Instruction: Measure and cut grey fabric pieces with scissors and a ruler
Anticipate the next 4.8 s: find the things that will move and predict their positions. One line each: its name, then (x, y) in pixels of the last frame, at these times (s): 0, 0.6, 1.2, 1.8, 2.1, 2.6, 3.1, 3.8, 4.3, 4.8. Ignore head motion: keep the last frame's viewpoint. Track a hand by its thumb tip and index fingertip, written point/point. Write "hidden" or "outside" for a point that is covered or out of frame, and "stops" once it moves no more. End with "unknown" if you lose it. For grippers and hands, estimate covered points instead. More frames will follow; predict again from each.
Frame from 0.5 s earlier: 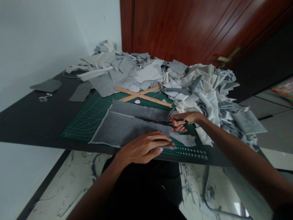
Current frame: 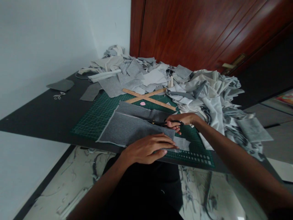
black tailor's scissors: (161, 124) (158, 123) (158, 124) (157, 124) (157, 122) (150, 120) (146, 119) (150, 117) (159, 113) (162, 113)
large grey fabric piece: (134, 129) (132, 129) (132, 129) (132, 129) (133, 129) (133, 130) (132, 131) (140, 128) (151, 126) (157, 124)
left hand: (168, 153)/(180, 152) (167, 153)/(180, 152) (168, 152)/(179, 152) (168, 150)/(178, 151) (167, 149)/(177, 149) (166, 149)/(177, 149) (167, 149)/(178, 150) (161, 166)/(175, 153) (138, 87)/(136, 60) (147, 91)/(147, 82)
right hand: (166, 126)/(174, 127) (165, 128)/(173, 128) (164, 130)/(171, 129) (163, 132)/(171, 128) (165, 125)/(167, 128) (157, 124)/(160, 128) (150, 126)/(157, 127) (156, 125)/(160, 126) (177, 123)/(168, 127) (181, 122)/(169, 127)

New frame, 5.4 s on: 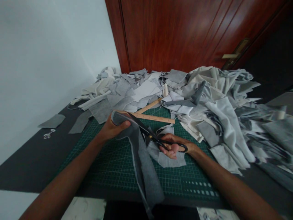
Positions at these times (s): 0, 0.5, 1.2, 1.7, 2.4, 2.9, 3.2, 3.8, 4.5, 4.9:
large grey fabric piece: (143, 159) (143, 159) (143, 161) (144, 161) (144, 162) (144, 162) (144, 162) (145, 166) stops
left hand: (131, 123)/(131, 123) (133, 124)/(130, 124) (133, 126)/(128, 127) stops
right hand: (174, 149)/(165, 153) (175, 148)/(164, 153) (169, 150)/(164, 155) (168, 155)/(164, 155) (166, 157)/(165, 155) (168, 155)/(166, 155) (175, 151)/(166, 155) (174, 152)/(164, 156) (172, 150)/(162, 156) (166, 152)/(162, 156)

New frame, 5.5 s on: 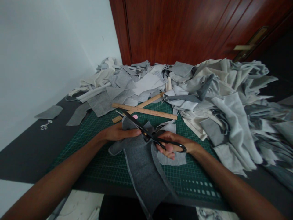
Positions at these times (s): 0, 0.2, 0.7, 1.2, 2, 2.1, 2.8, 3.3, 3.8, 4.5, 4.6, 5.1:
black tailor's scissors: (148, 135) (148, 134) (148, 134) (148, 134) (148, 135) (149, 135) (166, 110) (184, 102) (179, 101) (186, 98) (189, 96) (183, 99)
large grey fabric piece: (141, 163) (142, 163) (142, 163) (143, 162) (143, 164) (143, 164) (136, 136) (133, 133) (133, 138) (119, 140) stops
light grey fabric strip: (166, 159) (166, 159) (166, 159) (166, 159) (166, 159) (166, 159) (165, 151) (160, 138) (162, 138) (168, 133) (175, 132) (170, 131)
left hand: (141, 134)/(141, 136) (142, 134)/(141, 136) (143, 133)/(141, 136) (143, 134)/(140, 136) (145, 136)/(144, 136) (145, 136)/(145, 135) (125, 94)/(121, 105) (125, 110)/(134, 106) (139, 122)/(142, 131) (140, 126)/(151, 125) (141, 123)/(149, 121) (128, 123)/(140, 126)
right hand: (166, 152)/(161, 153) (164, 150)/(161, 152) (164, 151)/(162, 152) (163, 151)/(163, 152) (161, 152)/(164, 152) (161, 151)/(163, 151) (170, 123)/(164, 129) (176, 109)/(178, 115) (173, 115)/(171, 117) (176, 107)/(173, 117) (179, 106)/(176, 113) (175, 111)/(178, 113)

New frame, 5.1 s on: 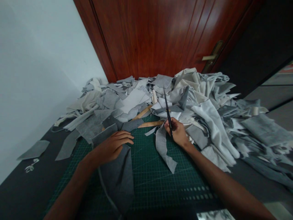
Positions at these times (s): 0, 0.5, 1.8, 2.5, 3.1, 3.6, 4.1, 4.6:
black tailor's scissors: (168, 113) (158, 115) (185, 116) stops
large grey fabric piece: (115, 166) (119, 168) (131, 159) (136, 162) (143, 171) (147, 188) (144, 177) (145, 182)
light grey fabric strip: (162, 145) (161, 146) (176, 130) (186, 139) stops
left hand: (122, 145)/(134, 145) (131, 146)/(129, 148) (126, 139)/(130, 137) (131, 141)/(136, 136) (125, 190)/(133, 186) (131, 202)/(138, 186) (128, 174)/(132, 158) (127, 172)/(133, 157)
right hand: (163, 125)/(167, 126) (167, 128)/(166, 120) (165, 139)/(175, 149) (154, 153)/(154, 149) (178, 176)/(173, 176) (177, 191)/(168, 186) (136, 207)/(131, 181) (173, 175)/(173, 154)

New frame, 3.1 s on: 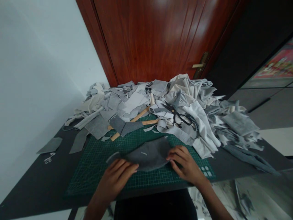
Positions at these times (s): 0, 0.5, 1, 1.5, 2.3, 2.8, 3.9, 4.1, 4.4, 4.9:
large grey fabric piece: (144, 156) (148, 168) (147, 164) (147, 168) (146, 167) (142, 167) (146, 166) (144, 166) (144, 166) (147, 166)
left hand: (131, 169)/(137, 167) (136, 178)/(140, 167) (131, 162)/(135, 150) (130, 161)/(135, 149) (128, 161)/(135, 150) (128, 158)/(134, 150) (129, 158)/(134, 149) (129, 158)/(134, 150) stops
right hand: (171, 159)/(167, 159) (171, 169)/(164, 166) (139, 185)/(135, 166) (168, 160)/(168, 144) (176, 162)/(178, 146) (156, 176)/(153, 159) (170, 168)/(169, 151) (154, 183)/(146, 166) (158, 167)/(156, 152) (175, 145)/(173, 141)

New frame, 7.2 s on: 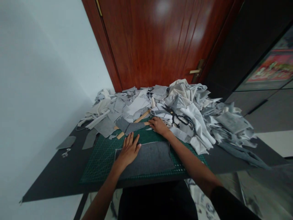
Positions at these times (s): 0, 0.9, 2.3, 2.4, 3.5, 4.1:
wooden ruler: (146, 123) (148, 105) (140, 150) (140, 150) (144, 150) (145, 151)
left hand: (139, 144)/(138, 136) (130, 130)/(120, 117) (134, 153)/(137, 150) (132, 153)/(136, 149) (135, 154)/(138, 151) (134, 154)/(138, 151)
right hand: (151, 125)/(148, 122) (171, 112)/(168, 110) (158, 152)/(157, 145) (159, 151)/(158, 146) (173, 151)/(171, 147) (173, 152)/(170, 147)

